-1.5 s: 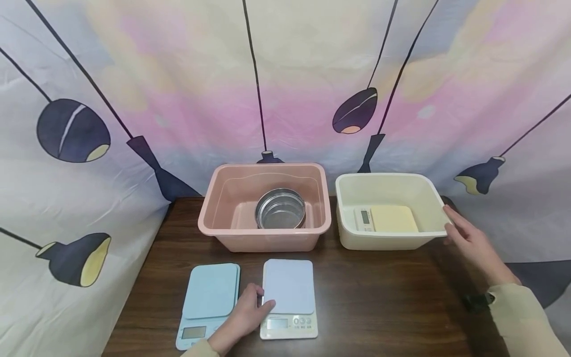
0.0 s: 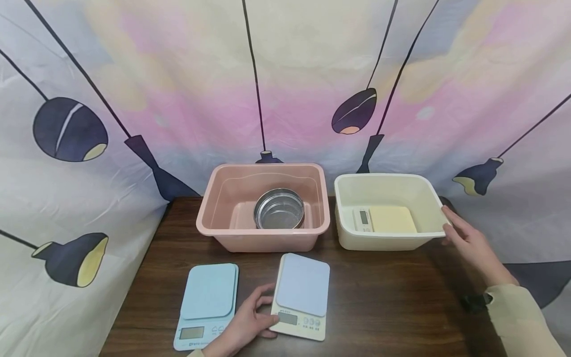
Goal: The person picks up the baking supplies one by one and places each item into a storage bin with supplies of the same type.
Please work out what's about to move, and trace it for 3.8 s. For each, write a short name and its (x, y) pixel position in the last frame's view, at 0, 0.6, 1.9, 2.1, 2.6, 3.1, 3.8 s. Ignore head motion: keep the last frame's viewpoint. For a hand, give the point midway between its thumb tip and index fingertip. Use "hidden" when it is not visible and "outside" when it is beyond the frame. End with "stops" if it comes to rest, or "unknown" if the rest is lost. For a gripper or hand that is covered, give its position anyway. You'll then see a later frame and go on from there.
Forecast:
white kitchen scale with lavender platform: (302, 296) (305, 299) (338, 277) (343, 261) (363, 218) (376, 193) (393, 188)
left hand: (270, 303) (273, 304) (298, 272) (303, 256) (324, 213) (342, 187) (365, 180)

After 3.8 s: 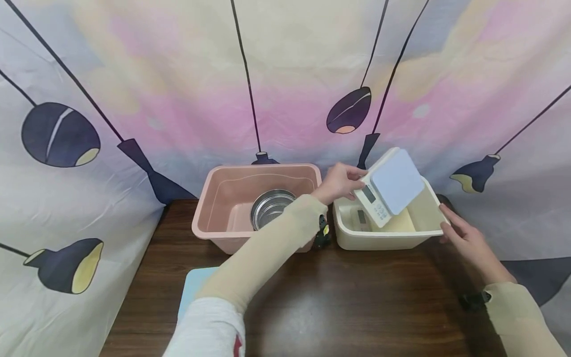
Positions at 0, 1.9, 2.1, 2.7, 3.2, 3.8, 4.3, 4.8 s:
white kitchen scale with lavender platform: (389, 187) (392, 217) stops
left hand: (362, 180) (360, 207) (364, 202) (367, 198) (366, 199) (340, 210) (308, 229) (279, 253)

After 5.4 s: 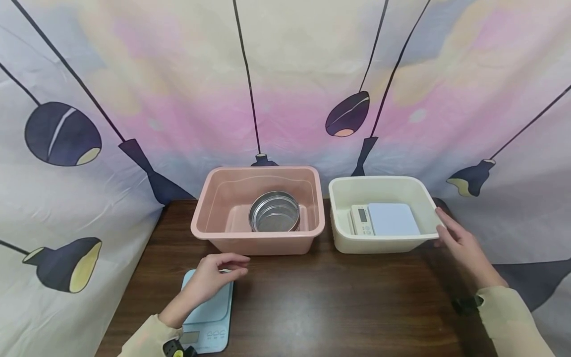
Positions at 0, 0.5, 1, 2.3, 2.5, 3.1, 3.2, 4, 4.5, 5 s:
light blue kitchen scale: (205, 309) (205, 309) (205, 309) (205, 305) (207, 306) (210, 303) (210, 302) (223, 302) (242, 299) (267, 298)
left hand: (240, 267) (202, 265) (180, 280) (176, 309) (175, 312) (168, 308) (167, 308) (177, 302) (196, 292) (219, 288)

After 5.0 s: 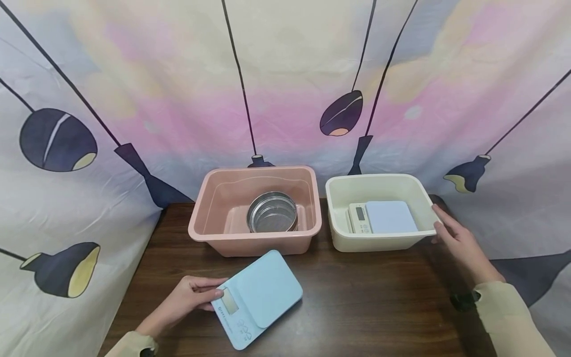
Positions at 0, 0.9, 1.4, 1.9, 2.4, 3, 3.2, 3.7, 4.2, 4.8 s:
light blue kitchen scale: (256, 298) (296, 292) (322, 288) (350, 269) (374, 232) (380, 194) (382, 193) (383, 204) (389, 210) (390, 212)
left hand: (217, 289) (256, 276) (279, 270) (306, 248) (329, 216) (344, 182) (348, 179) (358, 186) (357, 193) (348, 203)

